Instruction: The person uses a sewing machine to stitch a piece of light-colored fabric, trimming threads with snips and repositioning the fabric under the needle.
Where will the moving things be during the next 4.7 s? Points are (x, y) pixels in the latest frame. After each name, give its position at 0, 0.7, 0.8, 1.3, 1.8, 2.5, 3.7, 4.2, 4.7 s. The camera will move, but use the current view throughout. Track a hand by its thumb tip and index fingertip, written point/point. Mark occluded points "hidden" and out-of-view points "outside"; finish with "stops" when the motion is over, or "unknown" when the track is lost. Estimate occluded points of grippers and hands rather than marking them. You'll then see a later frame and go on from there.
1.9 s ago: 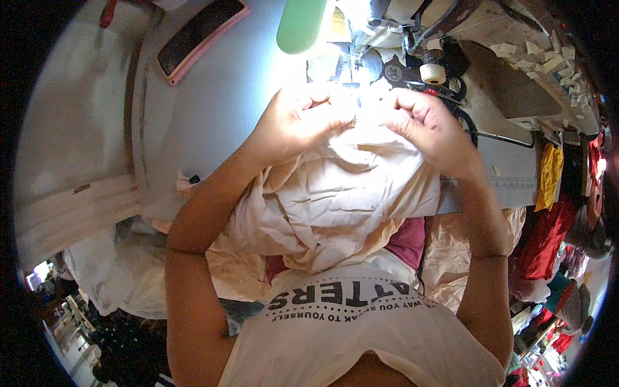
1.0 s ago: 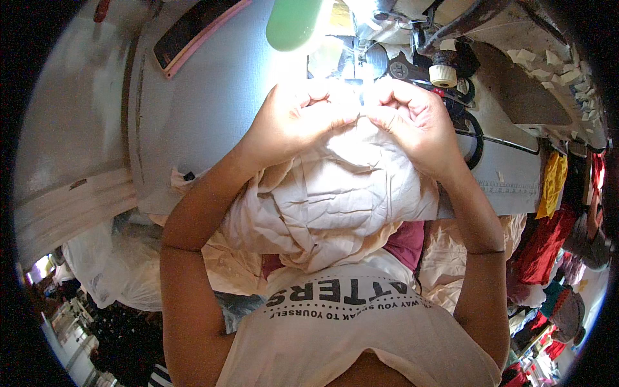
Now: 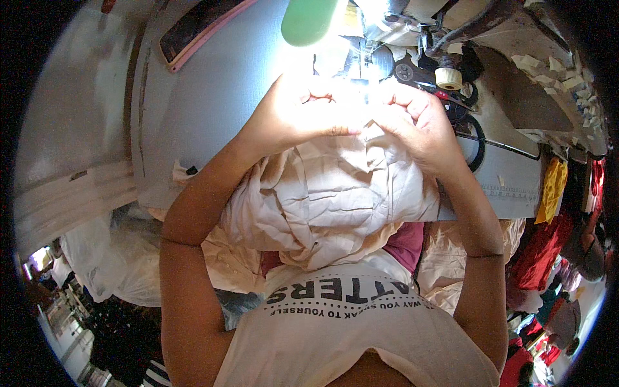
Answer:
cream fabric garment: (334, 193) (331, 202) (331, 204) (331, 208) (332, 207) (332, 203) (335, 187) (335, 187) (341, 181)
left hand: (354, 124)/(357, 110) (332, 135)/(341, 129) (330, 148)/(339, 144) (330, 151)/(342, 153) (340, 147)/(331, 150) (325, 142)/(323, 141) (336, 112)/(340, 106) (338, 107)/(334, 105) (340, 104)/(329, 100)
right hand: (376, 114)/(361, 108) (373, 151)/(371, 138) (379, 159)/(372, 149) (385, 164)/(378, 149) (393, 164)/(389, 157) (374, 152)/(377, 147) (378, 118)/(372, 122) (375, 115)/(371, 116) (379, 91)/(385, 91)

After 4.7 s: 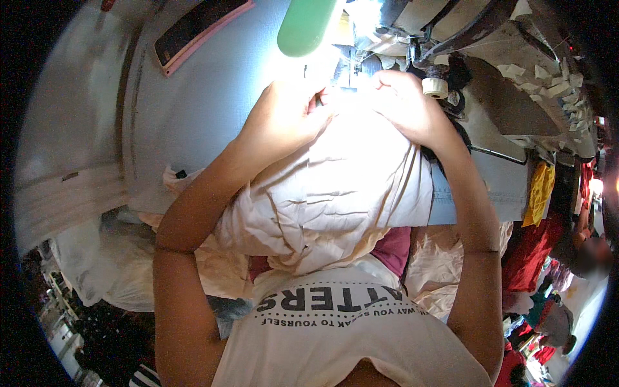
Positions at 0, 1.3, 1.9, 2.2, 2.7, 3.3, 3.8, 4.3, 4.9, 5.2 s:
cream fabric garment: (331, 186) (333, 177) (324, 168) (331, 174) (330, 174) (333, 181) (332, 176) (324, 177) (310, 192) (317, 190)
left hand: (332, 111)/(321, 107) (302, 106)/(307, 85) (293, 48)/(286, 47) (305, 93)/(300, 88) (304, 86)/(298, 76) (346, 91)/(343, 88) (344, 86)/(345, 86) (307, 75)/(312, 70) (334, 99)/(331, 57) (322, 123)/(327, 84)
right hand: (370, 99)/(375, 99) (366, 84)/(367, 77) (366, 79)/(370, 77) (367, 78)/(370, 77) (374, 82)/(371, 79) (375, 84)/(370, 80) (375, 86)/(370, 83) (367, 100)/(369, 94) (336, 138)/(329, 128) (345, 126)/(352, 122)

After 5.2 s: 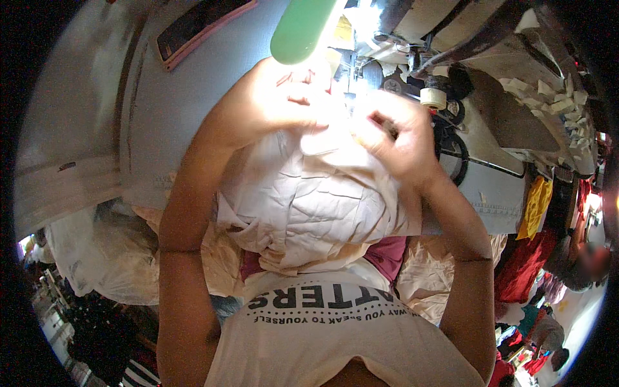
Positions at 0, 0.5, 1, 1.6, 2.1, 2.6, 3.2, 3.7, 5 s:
cream fabric garment: (314, 193) (338, 299) outside outside (464, 232) (386, 178) (372, 176) (377, 171) (388, 161)
left hand: (323, 128)/(330, 90) (382, 295)/(392, 280) outside unknown
right hand: (345, 132)/(353, 129) (430, 108)/(439, 108) (443, 341)/(424, 297) unknown

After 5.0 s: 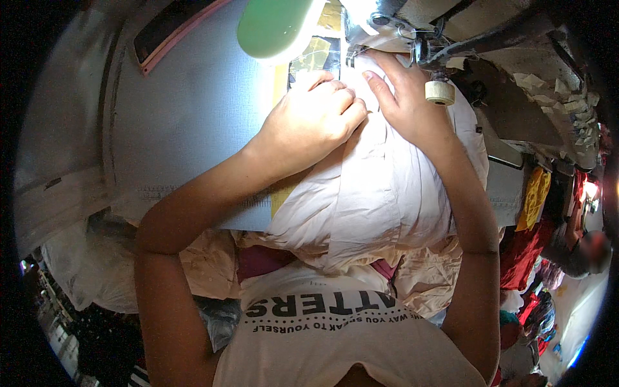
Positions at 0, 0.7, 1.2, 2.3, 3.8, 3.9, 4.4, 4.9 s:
cream fabric garment: (377, 184) (375, 181) (375, 182) (385, 177) (394, 173) stops
left hand: (347, 124)/(357, 107) (333, 115)/(351, 100) (341, 120)/(355, 99) (340, 105)/(353, 92) (343, 99)/(353, 81) stops
right hand: (368, 79)/(371, 62) (368, 62)/(371, 51) (370, 66)/(372, 50) (412, 107)/(412, 76) (576, 154)/(583, 151) (575, 153)/(582, 151) stops

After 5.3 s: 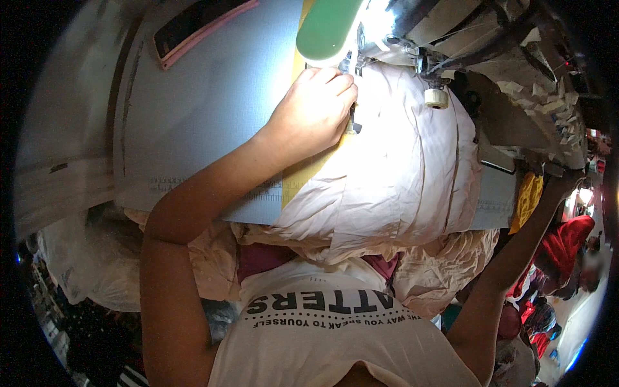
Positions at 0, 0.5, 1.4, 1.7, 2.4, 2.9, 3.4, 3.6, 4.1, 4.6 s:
cream fabric garment: (389, 172) (389, 172) (375, 185) (371, 185) (372, 183) (370, 184) (370, 183) (368, 186) (370, 175) (341, 170)
left hand: (344, 106)/(353, 93) (343, 106)/(353, 92) (348, 105)/(352, 93) (346, 104)/(350, 94) (346, 103)/(349, 92) (344, 102)/(346, 91) (339, 86)/(339, 81) (338, 89)/(340, 80) (344, 91)/(343, 82) (349, 83)/(344, 79)
right hand: (559, 156)/(572, 156) (557, 160)/(567, 162) (367, 76)/(367, 71) (359, 81)/(362, 74) (356, 75)/(362, 73) (356, 79)/(367, 74) (361, 97)/(370, 97) (370, 104)/(375, 102) (369, 78)/(371, 68) (371, 67)/(372, 64)

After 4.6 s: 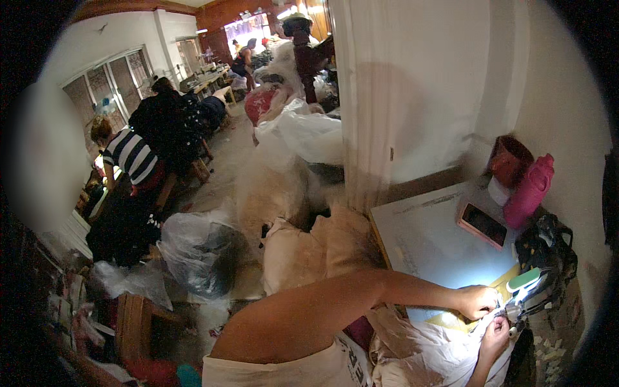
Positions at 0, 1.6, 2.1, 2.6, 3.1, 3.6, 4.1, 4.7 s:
cream fabric garment: (426, 350) (437, 340) (430, 369) (431, 369) stops
left hand: (485, 316)/(486, 312) (494, 315)/(494, 310) (477, 309)/(482, 303) (487, 298)/(489, 296) stops

